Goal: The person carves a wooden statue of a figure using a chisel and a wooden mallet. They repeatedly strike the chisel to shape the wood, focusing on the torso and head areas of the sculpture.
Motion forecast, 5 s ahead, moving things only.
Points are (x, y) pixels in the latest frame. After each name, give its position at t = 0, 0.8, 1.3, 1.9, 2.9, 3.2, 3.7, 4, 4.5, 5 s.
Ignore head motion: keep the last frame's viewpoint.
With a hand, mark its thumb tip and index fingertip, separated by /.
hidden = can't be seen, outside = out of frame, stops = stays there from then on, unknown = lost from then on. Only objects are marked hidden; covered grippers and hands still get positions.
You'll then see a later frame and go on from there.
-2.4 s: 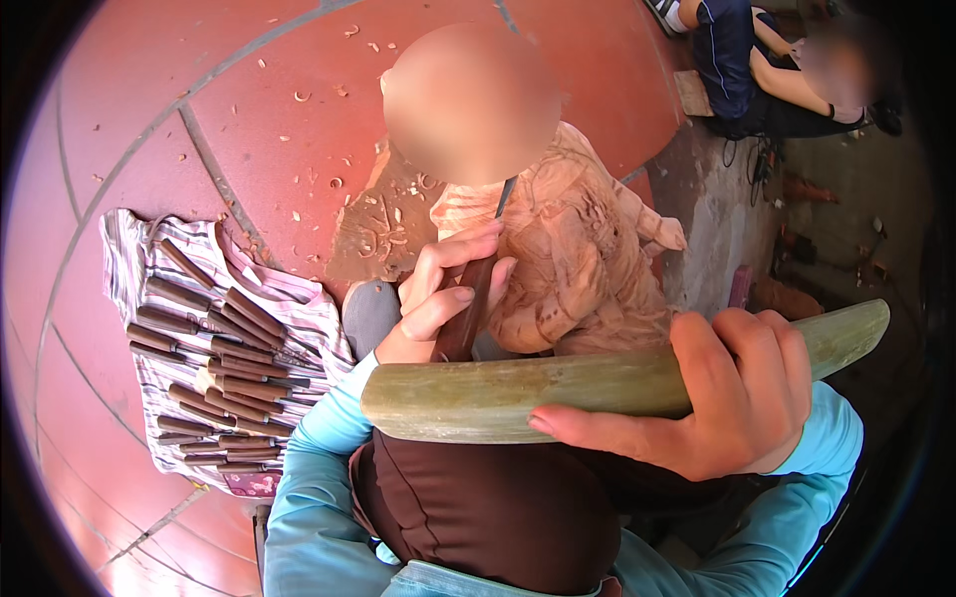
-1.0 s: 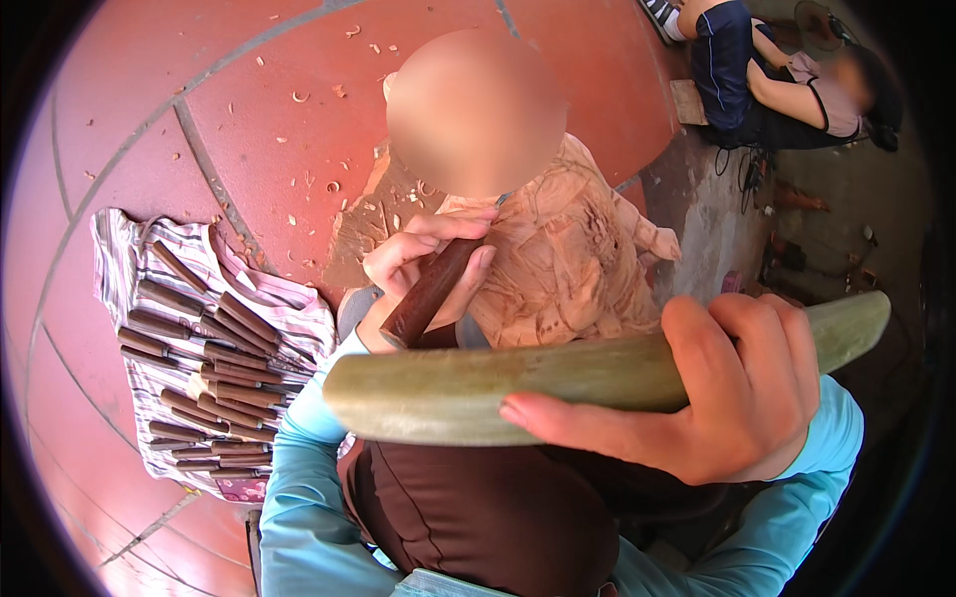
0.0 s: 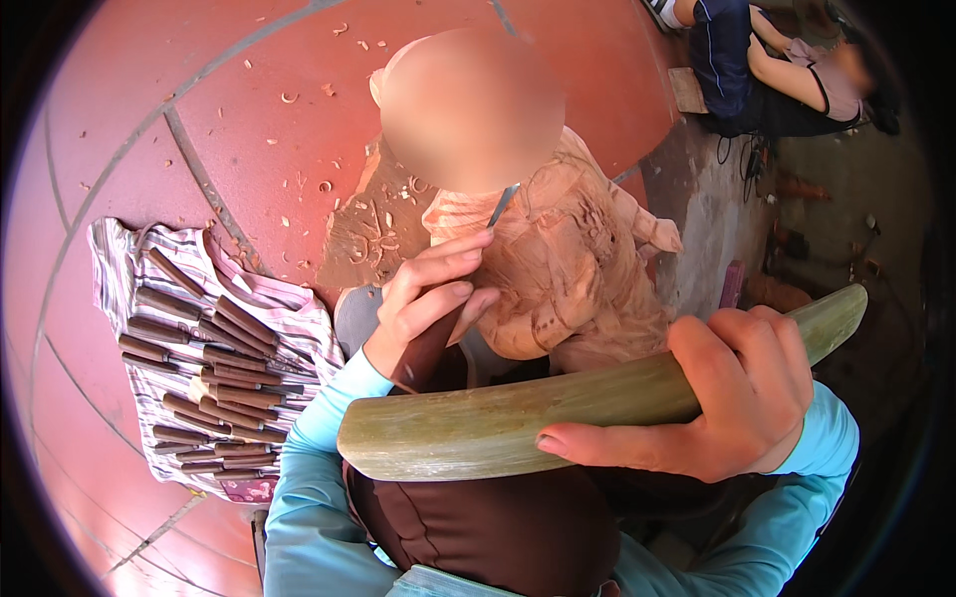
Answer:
green wooden mallet: (620, 406) (644, 430) (654, 405) (646, 407) (798, 311) (774, 307) (733, 338) (716, 341) (710, 366) (747, 378)
narrow chisel with brown handle: (453, 296) (522, 305) (516, 292) (437, 247) (258, 443) hidden hidden hidden hidden hidden
wide flat chisel with brown handle: hidden hidden hidden hidden hidden hidden hidden (268, 397) (558, 253) (589, 274)
left hand: (503, 300)/(469, 289) (576, 366)/(530, 367) (563, 333)/(508, 339) (505, 279)/(507, 200) (249, 426)/(229, 431) (240, 409)/(212, 397) (281, 361)/(276, 371) (265, 372)/(268, 375) (569, 295)/(570, 245) (652, 336)/(633, 322)
right hand: (590, 415)/(556, 403) (663, 390)/(679, 373) (687, 343)/(676, 360) (680, 349)/(676, 356) (737, 319)/(764, 299) (732, 322)/(756, 313) (712, 360)/(763, 337) (698, 372)/(755, 336) (707, 352)/(755, 326) (709, 330)/(749, 302)

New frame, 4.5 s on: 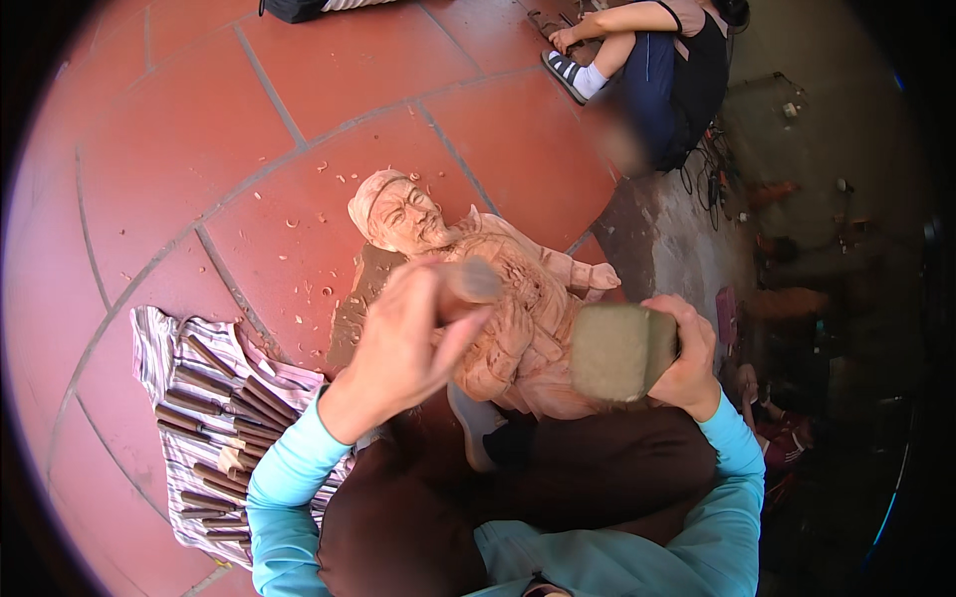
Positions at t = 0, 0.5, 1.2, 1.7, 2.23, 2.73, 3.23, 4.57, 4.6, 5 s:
green wooden mallet: (627, 351) (675, 352) (614, 366) (693, 362) (683, 370) (658, 379) (664, 387) (591, 387) (600, 406) (604, 405)
wide flat chisel with brown handle: (456, 290) (499, 307) (473, 306) (470, 303) (471, 300) (471, 316) (455, 312) (445, 319) (446, 320) (432, 330)
left hand: (473, 316)/(460, 282) (558, 338)/(535, 329) (533, 309)/(495, 324) (531, 304)/(488, 322) (524, 297)/(489, 317) (529, 325)/(498, 343) (503, 323)/(475, 338) (485, 335)/(465, 347) (485, 335)/(465, 347) (476, 359)/(457, 368)
right hand: (627, 343)/(648, 302) (633, 329)/(651, 290) (650, 302)/(634, 279) (644, 303)/(657, 289) (644, 303)/(655, 285) (658, 303)/(654, 279) (641, 310)/(640, 289) (638, 322)/(615, 326) (633, 327)/(617, 332) (632, 321)/(620, 315)

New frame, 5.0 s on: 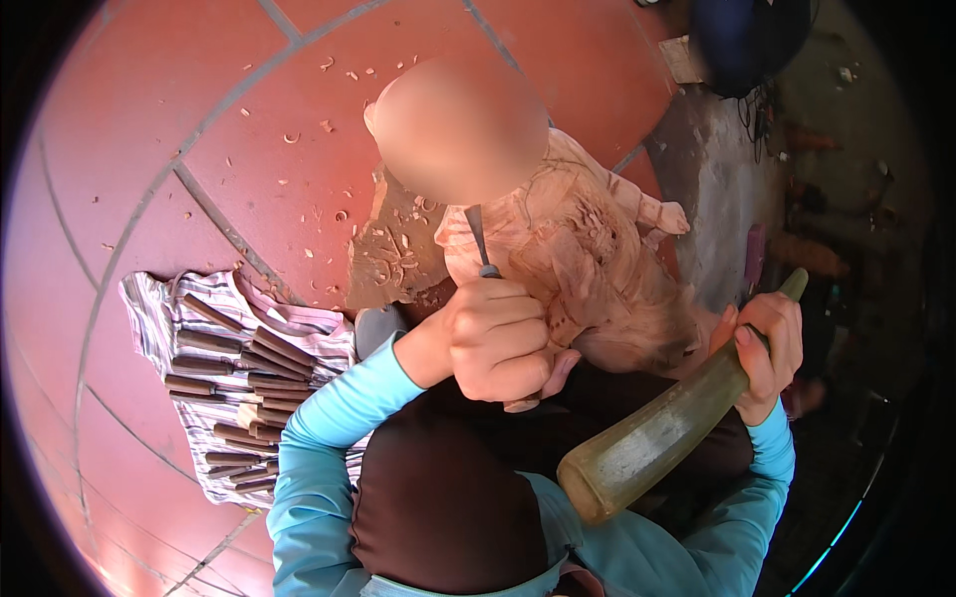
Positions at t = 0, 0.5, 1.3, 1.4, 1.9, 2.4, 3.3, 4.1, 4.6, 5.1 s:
green wooden mallet: (684, 413) (703, 453) (663, 384) (704, 464) (644, 403) (640, 371) (650, 420) (597, 451) (580, 433) (668, 275)
wide flat chisel with brown handle: (496, 298) (506, 298) (498, 295) (498, 296) (480, 294) (467, 284) (493, 298) (447, 300) (440, 291) (542, 253)
left hand: (550, 340)/(527, 352) (560, 330)/(534, 342) (548, 321)/(520, 338) (548, 321)/(519, 337) (526, 321)/(481, 336) (502, 319)/(472, 332) (538, 317)/(506, 338) (484, 317)/(458, 326) (478, 316)/(453, 323) (605, 285)/(584, 275)
right hand: (725, 313)/(730, 325) (716, 321)/(732, 355) (717, 325)/(695, 347) (707, 337)/(702, 374) (690, 342)/(668, 357) (687, 338)/(643, 355) (681, 349)/(677, 340) (673, 345)/(608, 367) (646, 344)/(565, 374) (669, 283)/(693, 211)

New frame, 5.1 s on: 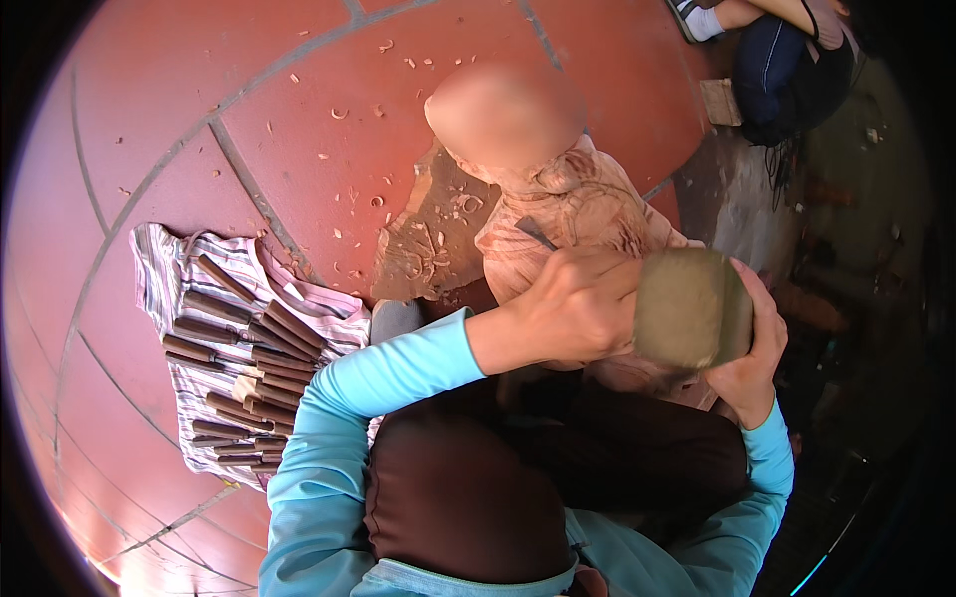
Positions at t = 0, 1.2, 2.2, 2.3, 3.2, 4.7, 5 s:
green wooden mallet: (696, 310) (821, 324) (823, 315) (829, 320) (829, 342) (827, 337) (803, 302)
wide flat chisel with brown handle: (587, 273) (594, 234) (596, 232) (594, 230) (586, 237) (563, 233) (576, 250)
left hand: (640, 312)/(624, 299) (662, 232)/(650, 234) (679, 228)/(663, 231) (681, 226)/(663, 228) (656, 253)/(642, 244) (628, 241)/(604, 237) (646, 282)/(638, 272)
right hand: (694, 318)/(729, 256) (755, 285)/(789, 258) (755, 285)/(769, 270) (754, 289)/(769, 268) (752, 296)/(789, 259) (751, 274)/(754, 275) (748, 288)/(773, 260)

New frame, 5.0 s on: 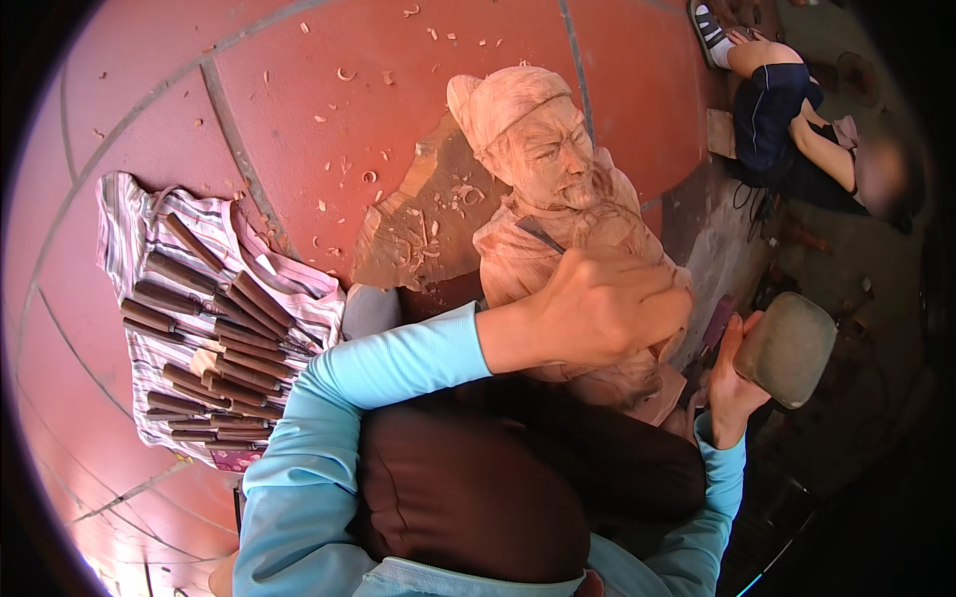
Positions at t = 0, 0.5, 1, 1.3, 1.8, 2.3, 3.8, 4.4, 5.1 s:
green wooden mallet: (781, 352) (695, 323) (785, 382) (646, 305) (651, 302) (672, 308) (668, 260) (626, 398) (633, 248)
wide flat chisel with brown handle: (590, 276) (576, 251) (546, 275) hidden hidden hidden hidden hidden hidden
left hand: (652, 319)/(649, 310) (649, 247)/(624, 271) (609, 242)/(567, 269) (460, 218)/(475, 202) (525, 236)/(526, 199) (508, 250)/(517, 200) (456, 219)/(448, 198) (496, 247)/(481, 248) (408, 214)/(416, 207)
right hand: (732, 329)/(761, 310) (721, 322)/(758, 291) (721, 331)/(769, 288) (729, 330)/(753, 253) (731, 313)/(739, 249) (708, 301)/(716, 252) (733, 289)/(759, 224) (690, 313)/(712, 283) (722, 266)/(734, 201)

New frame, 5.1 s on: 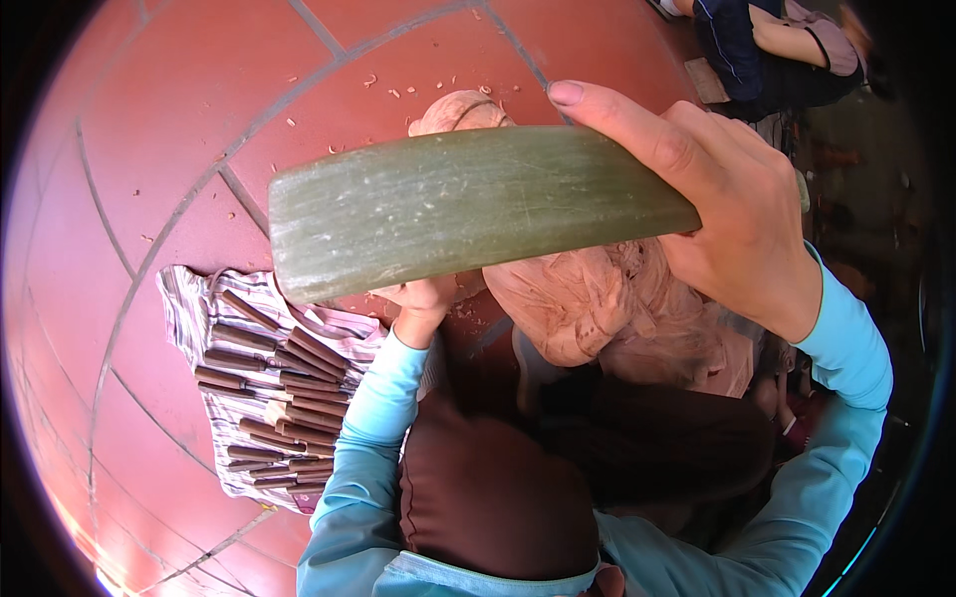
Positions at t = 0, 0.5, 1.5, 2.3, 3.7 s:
green wooden mallet: (530, 194) (490, 286) (552, 224) (803, 408) (834, 313)
wide flat chisel with brown handle: hidden hidden hidden (566, 266) (608, 216)
left hand: (403, 242)/(410, 235) (443, 244)/(445, 243) (373, 205)/(385, 206) (629, 276)/(608, 292) (678, 199)/(660, 208)
right hand: (652, 179)/(586, 108) (596, 245)/(548, 99) (650, 192)/(573, 141) (755, 292)/(781, 280) (766, 273)/(799, 228)

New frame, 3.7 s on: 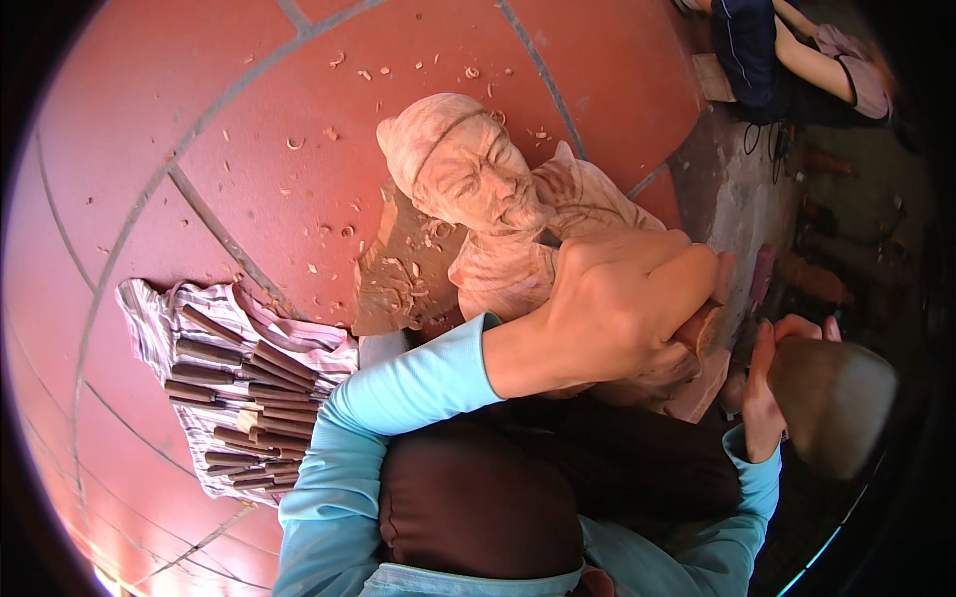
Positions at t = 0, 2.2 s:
green wooden mallet: (825, 396) (796, 306)
left hand: (703, 274)/(683, 289) (709, 296)/(691, 311)
right hand: (767, 334)/(813, 301) (768, 316)/(792, 298)

